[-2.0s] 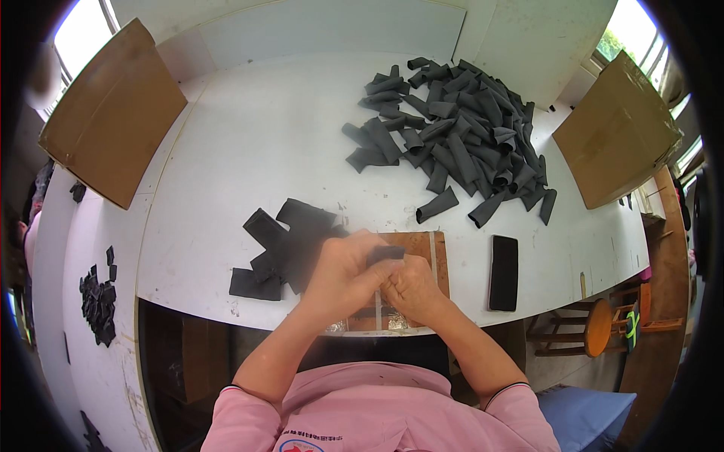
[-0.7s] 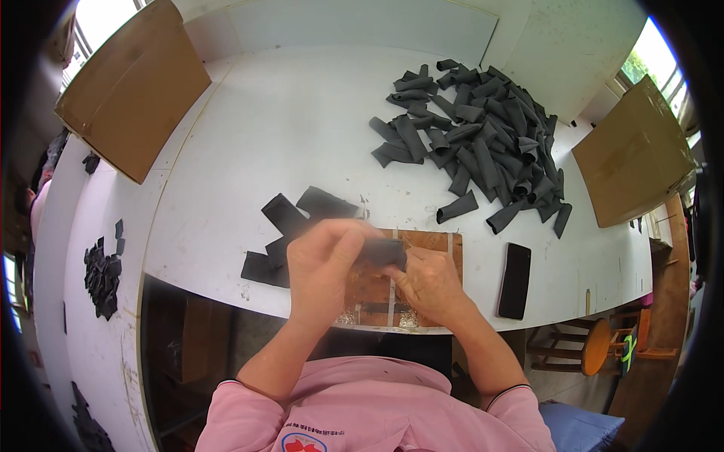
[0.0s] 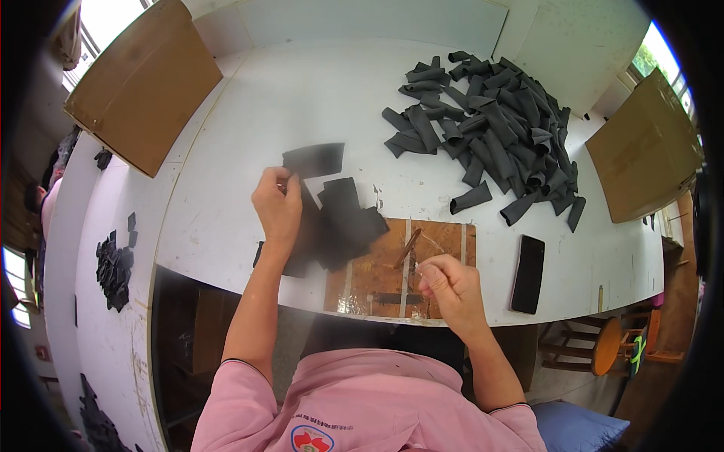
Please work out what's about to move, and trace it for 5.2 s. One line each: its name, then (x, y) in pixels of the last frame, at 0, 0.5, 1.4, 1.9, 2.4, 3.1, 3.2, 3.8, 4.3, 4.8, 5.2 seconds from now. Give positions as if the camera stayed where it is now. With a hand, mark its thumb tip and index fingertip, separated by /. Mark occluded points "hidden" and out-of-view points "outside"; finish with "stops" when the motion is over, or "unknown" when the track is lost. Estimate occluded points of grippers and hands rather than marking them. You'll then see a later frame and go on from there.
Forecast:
dark gray fabric sleeve: (313, 159) (389, 278) (424, 283) (423, 282) (423, 283) (424, 281) (424, 281) (405, 283) (397, 310) (396, 297) (399, 313)
left hand: (295, 179)/(291, 178) (377, 334)/(374, 326) (385, 317)/(382, 307) (389, 316)/(388, 308) (390, 315)/(388, 305) (392, 311)/(392, 302) (392, 310)/(392, 302) (398, 313)/(397, 306) (393, 318)/(394, 295) (381, 296)/(385, 283) (397, 323)/(398, 293)
right hand: (429, 270)/(423, 271) (408, 297)/(383, 288) (434, 289)/(422, 281) (435, 288)/(424, 280) unknown

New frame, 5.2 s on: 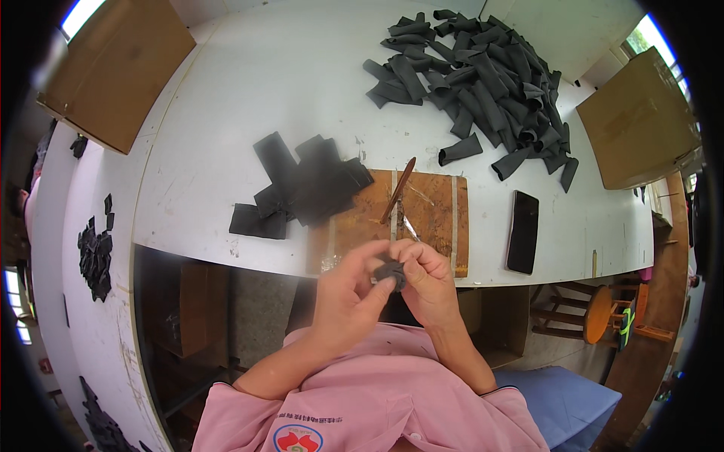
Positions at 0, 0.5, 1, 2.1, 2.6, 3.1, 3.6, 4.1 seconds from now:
dark gray fabric sleeve: (389, 272) (411, 271) (397, 169) (400, 186) (410, 185) (388, 187) (382, 182) (382, 188)
left hand: (388, 284)/(386, 249) (397, 263)/(402, 250) (360, 155)/(377, 143) (374, 185)/(378, 178) (423, 190)/(422, 173) (356, 161)/(376, 163) (336, 149)/(360, 158) (345, 157)/(366, 165)
right hand: (400, 262)/(398, 268) (415, 245)/(412, 252) (409, 152)/(410, 176) (386, 214)/(401, 199) (391, 213)/(396, 197) (379, 214)/(403, 214) (384, 214)/(407, 211) (374, 215)/(398, 217)

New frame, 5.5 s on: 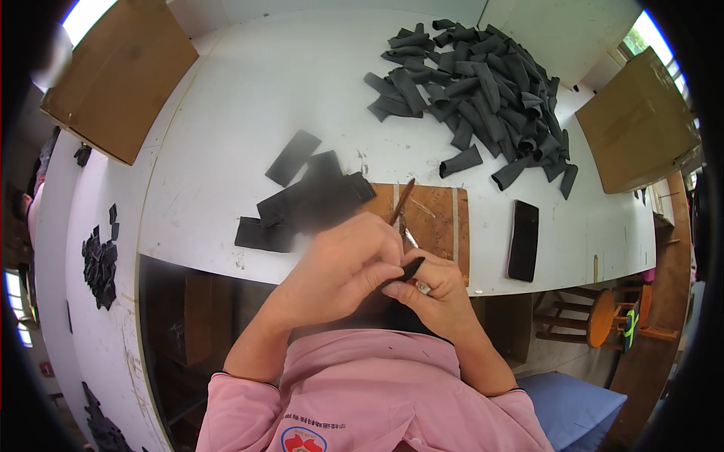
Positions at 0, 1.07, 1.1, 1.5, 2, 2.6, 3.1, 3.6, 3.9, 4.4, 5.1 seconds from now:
dark gray fabric sleeve: (407, 270) (400, 256) (400, 256) (398, 258) (399, 271) (382, 231) (374, 229) (384, 242) (391, 235) (406, 247) (410, 272)
left hand: (399, 277)/(390, 270) (378, 249)/(380, 255) (377, 249)/(380, 254) (376, 254)/(380, 256) (399, 285)/(395, 284) (392, 264)/(382, 248) (375, 252)/(376, 243) (379, 269)/(378, 253) (372, 252)/(371, 237) (398, 276)/(399, 244) (394, 275)/(412, 229)
right hand: (388, 294)/(389, 271) (421, 275)/(422, 263) (421, 276)/(421, 263) (420, 276)/(420, 263) (396, 297)/(409, 270) (408, 261)/(407, 252) (401, 259)/(402, 249) (394, 268)/(392, 267) (397, 253)/(392, 263) (419, 254)/(420, 263) (429, 236)/(421, 249)

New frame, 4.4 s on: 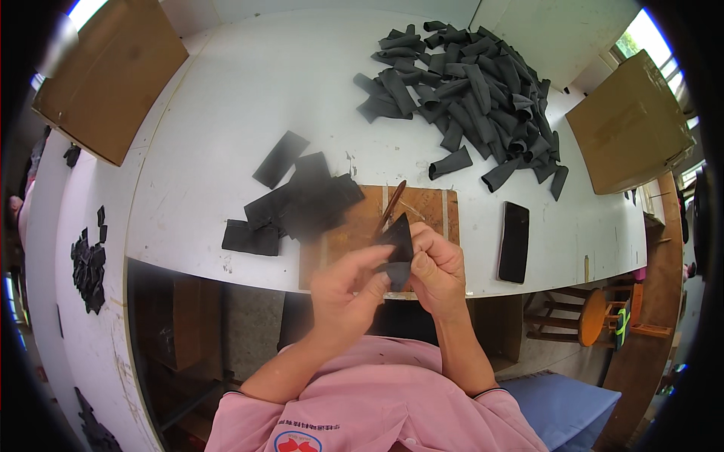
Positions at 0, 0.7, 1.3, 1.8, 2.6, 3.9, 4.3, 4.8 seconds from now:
dark gray fabric sleeve: (396, 251) (402, 278) (399, 250) (397, 370) (396, 210) (406, 224) (379, 214) (396, 210)
left hand: (388, 280)/(389, 247) (384, 279)/(403, 233) (384, 244)/(393, 231) (344, 414)/(457, 326) (367, 205)/(374, 185) (387, 210)/(396, 196) (363, 212)/(363, 203) (409, 218)/(404, 204)
right hand: (409, 258)/(410, 266) (420, 239)/(412, 252) (414, 242)/(416, 248) (428, 279)/(422, 285) (397, 193)/(389, 213) (374, 258)/(404, 211) (377, 234)/(402, 231) (388, 228)/(388, 224)

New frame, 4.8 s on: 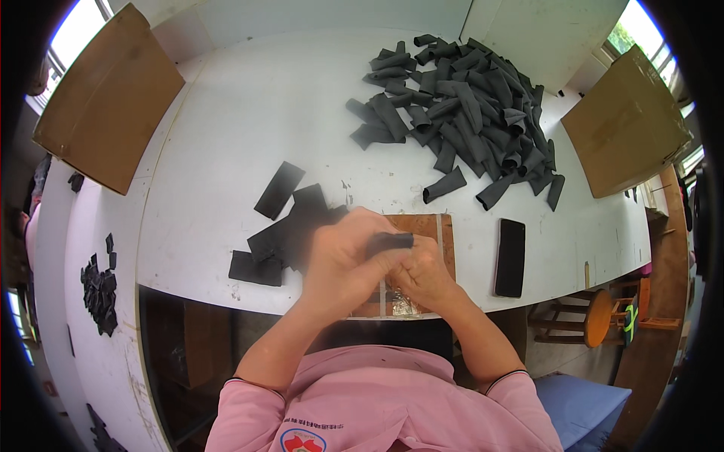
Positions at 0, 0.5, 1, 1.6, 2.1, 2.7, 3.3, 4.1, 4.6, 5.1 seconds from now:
dark gray fabric sleeve: (390, 242) (388, 251) (359, 246) (450, 87) hidden hidden hidden hidden hidden hidden
dark gray fabric sleeve: (279, 190) (279, 190) (279, 190) (279, 190) (279, 190) (279, 190) (273, 184) (401, 308) (399, 304) (397, 304)
left hand: (399, 256)/(394, 243) (385, 257)/(388, 231) (325, 234)/(336, 229) (400, 320)/(414, 312) outside (274, 193)/(271, 189) (266, 189)/(261, 185) (371, 337)/(372, 310) (370, 329)/(371, 316) (368, 330)/(369, 317)
right hand: (383, 261)/(383, 258) (374, 265)/(382, 261) (363, 265)/(388, 266) (440, 153)/(438, 177) (412, 275)/(414, 277) (409, 278)/(416, 284) (410, 277)/(417, 283) unknown

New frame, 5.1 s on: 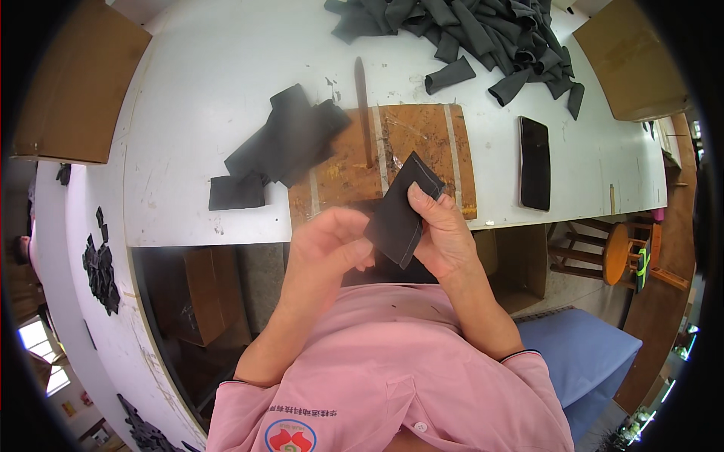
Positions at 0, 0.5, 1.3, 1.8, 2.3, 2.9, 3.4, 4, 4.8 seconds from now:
dark gray fabric sleeve: (404, 209) (403, 209) (400, 208) (386, 218) (359, 211) (361, 205) (365, 268) (369, 204) (362, 118)
left hand: (368, 243)/(368, 227) (366, 242)/(365, 228) (362, 241)/(361, 226) (362, 233)/(360, 228) (359, 226)/(356, 217) (354, 220)/(348, 195) (356, 287)/(376, 215) (333, 165)/(337, 159) (341, 122)/(356, 109)

